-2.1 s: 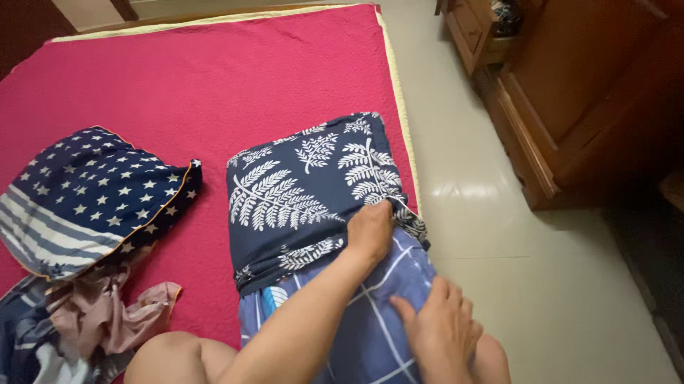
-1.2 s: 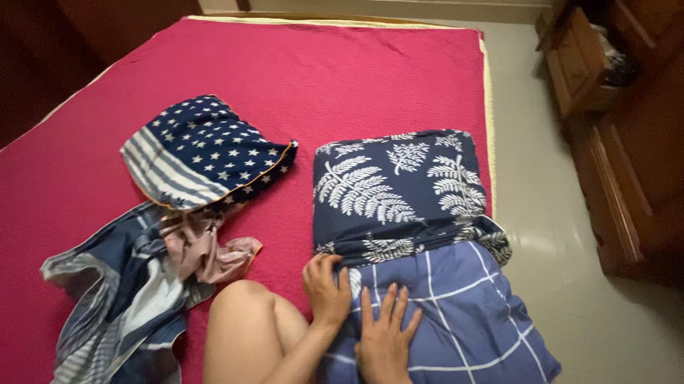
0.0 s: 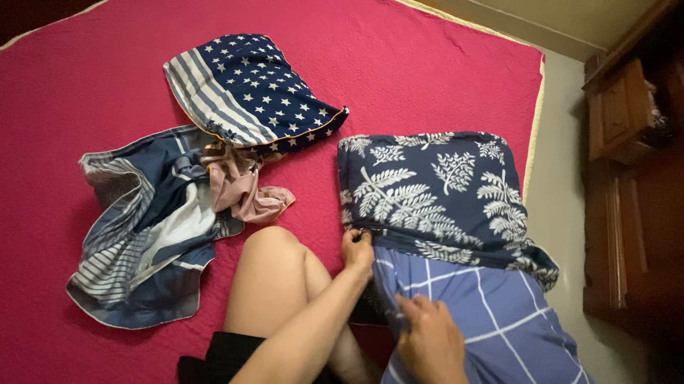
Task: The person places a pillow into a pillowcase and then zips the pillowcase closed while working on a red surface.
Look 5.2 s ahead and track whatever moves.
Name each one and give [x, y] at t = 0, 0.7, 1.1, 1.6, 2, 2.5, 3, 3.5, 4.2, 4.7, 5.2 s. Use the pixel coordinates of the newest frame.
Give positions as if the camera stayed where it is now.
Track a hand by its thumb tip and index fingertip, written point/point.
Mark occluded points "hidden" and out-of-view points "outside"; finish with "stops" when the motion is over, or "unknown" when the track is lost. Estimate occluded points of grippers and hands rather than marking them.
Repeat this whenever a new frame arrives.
blue pillow with white grid pattern: [470, 304] [461, 315] [441, 310] [446, 316] [450, 304] [462, 298] [467, 302] [445, 291] [430, 309] [442, 306] [433, 282]
navy pillowcase with white leaf print: [433, 201] [433, 198] [434, 199] [424, 172] [426, 189] [428, 190] [417, 192] [403, 180] [408, 183] [400, 165] [389, 155]
left hand: [368, 230]/[363, 232] [472, 267]/[469, 256] [516, 266]/[510, 245] [483, 168]/[480, 167] [408, 208]/[400, 200] [354, 235]/[358, 241] [346, 229]/[343, 220] [334, 209]/[326, 201] [487, 233]/[491, 201] [466, 159]/[464, 160] [408, 179]/[399, 167]
right hand: [407, 329]/[397, 292] [492, 274]/[527, 273] [473, 285]/[490, 276] [465, 307]/[479, 280] [475, 267]/[509, 247] [362, 281]/[381, 235] [397, 291]/[386, 275] [381, 299]/[372, 276] [453, 251]/[465, 254] [445, 271]/[455, 262] [454, 255]/[480, 233]

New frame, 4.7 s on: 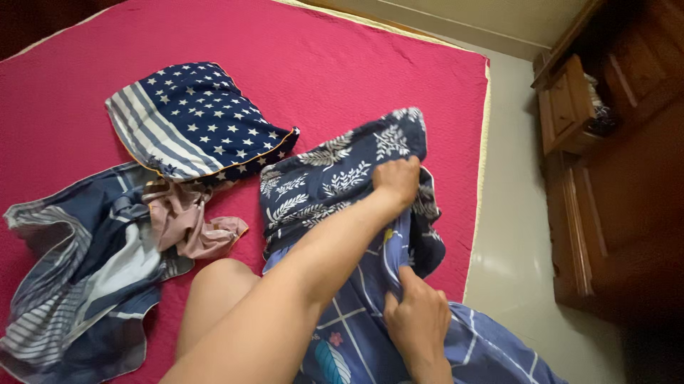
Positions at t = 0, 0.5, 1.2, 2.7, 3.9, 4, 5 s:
blue pillow with white grid pattern: [390, 331] [385, 303] [396, 296] [455, 317] [461, 325] [455, 326] [450, 316]
navy pillowcase with white leaf print: [347, 181] [335, 172] [338, 184] [342, 226] [351, 225] [346, 225] [341, 206]
left hand: [411, 169]/[410, 169] [357, 194]/[347, 182] [293, 231]/[261, 233] [344, 285]/[333, 280] [315, 290]/[319, 282] [318, 292]/[321, 283] [334, 277]/[337, 260]
right hand: [391, 293]/[400, 282] [404, 271]/[427, 245] [314, 282]/[304, 262] [369, 326]/[362, 290] [403, 317]/[396, 284] [382, 311]/[375, 277] [360, 306]/[362, 281]

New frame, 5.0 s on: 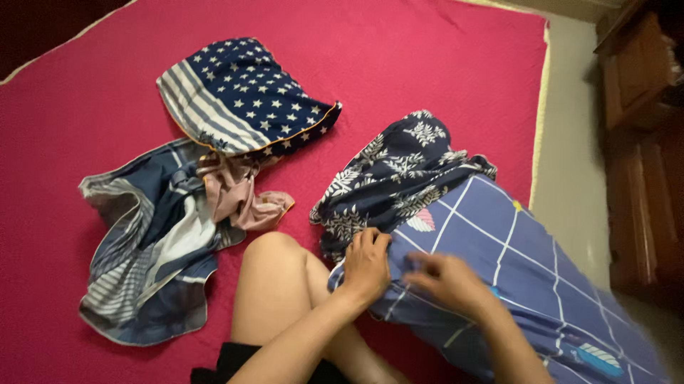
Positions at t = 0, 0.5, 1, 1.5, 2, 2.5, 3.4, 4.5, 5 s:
blue pillow with white grid pattern: [508, 293] [479, 273] [518, 287] [535, 282] [479, 276] [478, 260] stops
navy pillowcase with white leaf print: [390, 181] [383, 177] [396, 181] [397, 173] [356, 192] [364, 199] [262, 190] [258, 248] [258, 248]
blue, grey and white plaid pillowcase: [150, 243] [150, 243] [150, 243] [150, 243] [150, 243] [150, 243] [140, 264] [261, 156] [361, 175]
left hand: [383, 252]/[386, 235] [426, 217]/[421, 202] [469, 200]/[430, 171] [396, 172]/[380, 176] [351, 228]/[340, 211] [340, 234]/[339, 220] [230, 247]/[184, 231] [366, 219]/[375, 177] [359, 225]/[343, 217]
right hand: [410, 281]/[410, 257] [441, 204]/[480, 180] [446, 243]/[448, 233] [460, 261]/[463, 236] [425, 249]/[461, 221] [351, 264]/[369, 202] [268, 245]/[264, 213] [309, 204]/[325, 175] [375, 235]/[405, 217]

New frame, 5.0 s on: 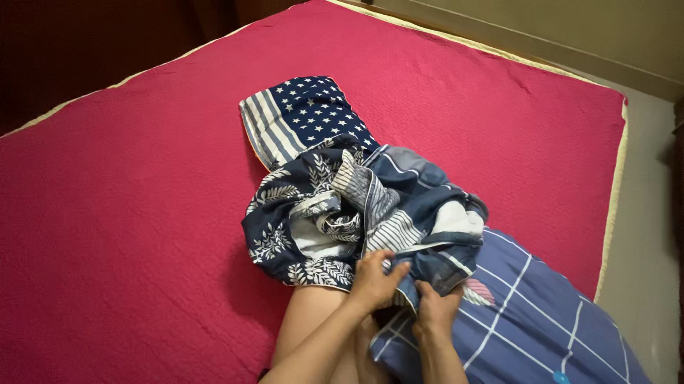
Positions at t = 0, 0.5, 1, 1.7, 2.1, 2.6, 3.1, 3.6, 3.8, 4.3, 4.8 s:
blue pillow with white grid pattern: [529, 331] [529, 331] [529, 331] [529, 331] [534, 339] [540, 348] [561, 349] [553, 334] [553, 336] [553, 339] [555, 344]
navy pillowcase with white leaf print: [305, 219] [303, 218] [284, 217] [242, 230] stops
blue, grey and white plaid pillowcase: [417, 219] [417, 222] [414, 223] [412, 218] [408, 211] [397, 208] [404, 217] [394, 214] [402, 217] [434, 217] [426, 217]
left hand: [406, 267]/[390, 256] [364, 265]/[354, 220] [307, 232]/[299, 219] [283, 250]/[273, 242] [425, 269]/[420, 241] [388, 253]/[384, 228] [486, 282]/[500, 275] [421, 257]/[422, 246] [437, 230]/[436, 225] [445, 271]/[432, 266] [457, 285]/[453, 266]
right hand: [419, 281]/[452, 268] [416, 281]/[459, 269] [412, 289]/[441, 270] [411, 284]/[438, 269] [414, 306]/[438, 278] [466, 305]/[466, 290] [528, 314]/[533, 296] [476, 309]/[477, 290] [500, 275]/[488, 275] [532, 248]/[551, 233] [489, 303]/[525, 275]

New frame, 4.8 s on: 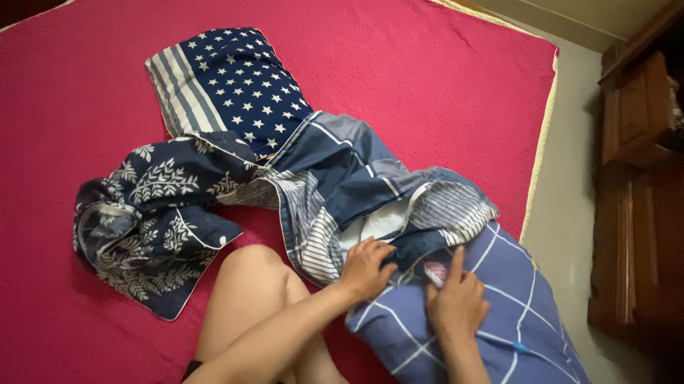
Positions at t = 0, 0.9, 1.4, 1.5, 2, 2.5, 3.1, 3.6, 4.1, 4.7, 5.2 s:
blue pillow with white grid pattern: [486, 320] [474, 347] [451, 321] [457, 313] [497, 334] [497, 334] [497, 334] [498, 330] [485, 311] [510, 327] [504, 346]
blue, grey and white plaid pillowcase: [363, 197] [347, 198] [344, 192] [351, 189] [364, 197] [386, 211] [368, 215] [365, 213] [358, 220] [368, 229] [358, 223]
left hand: [396, 266]/[393, 246] [385, 269]/[393, 267] [376, 240]/[381, 232] [373, 234]/[375, 221] [409, 254]/[408, 249] [356, 298]/[363, 292] [377, 320]/[376, 300] [371, 307]/[371, 293] [381, 331]/[371, 303] [412, 352]/[411, 345] [423, 271]/[411, 256]
right hand: [428, 281]/[462, 251] [463, 319]/[460, 300] [404, 234]/[441, 206] [397, 244]/[426, 217] [412, 249]/[420, 241] [471, 224]/[502, 218] [390, 372]/[400, 292] [404, 297]/[406, 268] [383, 302]/[388, 272] [416, 299]/[421, 299] [444, 285]/[455, 266]

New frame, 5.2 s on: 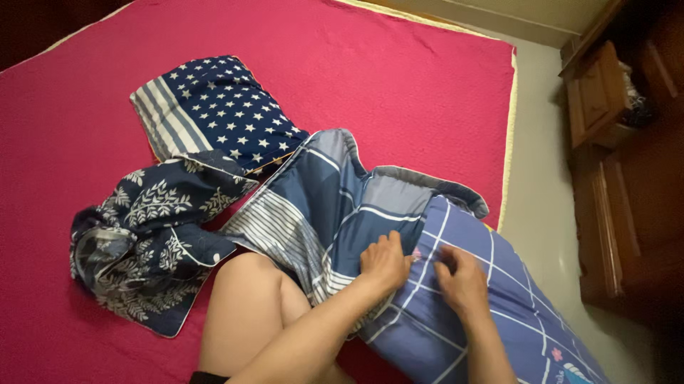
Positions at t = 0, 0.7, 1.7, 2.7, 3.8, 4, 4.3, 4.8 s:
blue pillow with white grid pattern: [492, 315] [513, 314] [516, 306] [519, 335] [507, 307] [505, 306] [500, 300] [484, 302]
blue, grey and white plaid pillowcase: [342, 219] [338, 218] [335, 222] [369, 241] [403, 203] [395, 204] [367, 203] [355, 223]
left hand: [408, 256]/[395, 244] [410, 248]/[407, 242] [424, 216]/[413, 205] [392, 330]/[387, 313] [394, 244]/[396, 238] [406, 263]/[404, 272] [402, 274]/[391, 288] [368, 301]/[352, 278]
right hand: [429, 265]/[438, 247] [404, 288]/[409, 286] [398, 265]/[413, 238] [429, 307]/[450, 267] [427, 284]/[434, 259] [425, 255]/[425, 251] [397, 206]/[413, 198] [388, 300]/[392, 278]

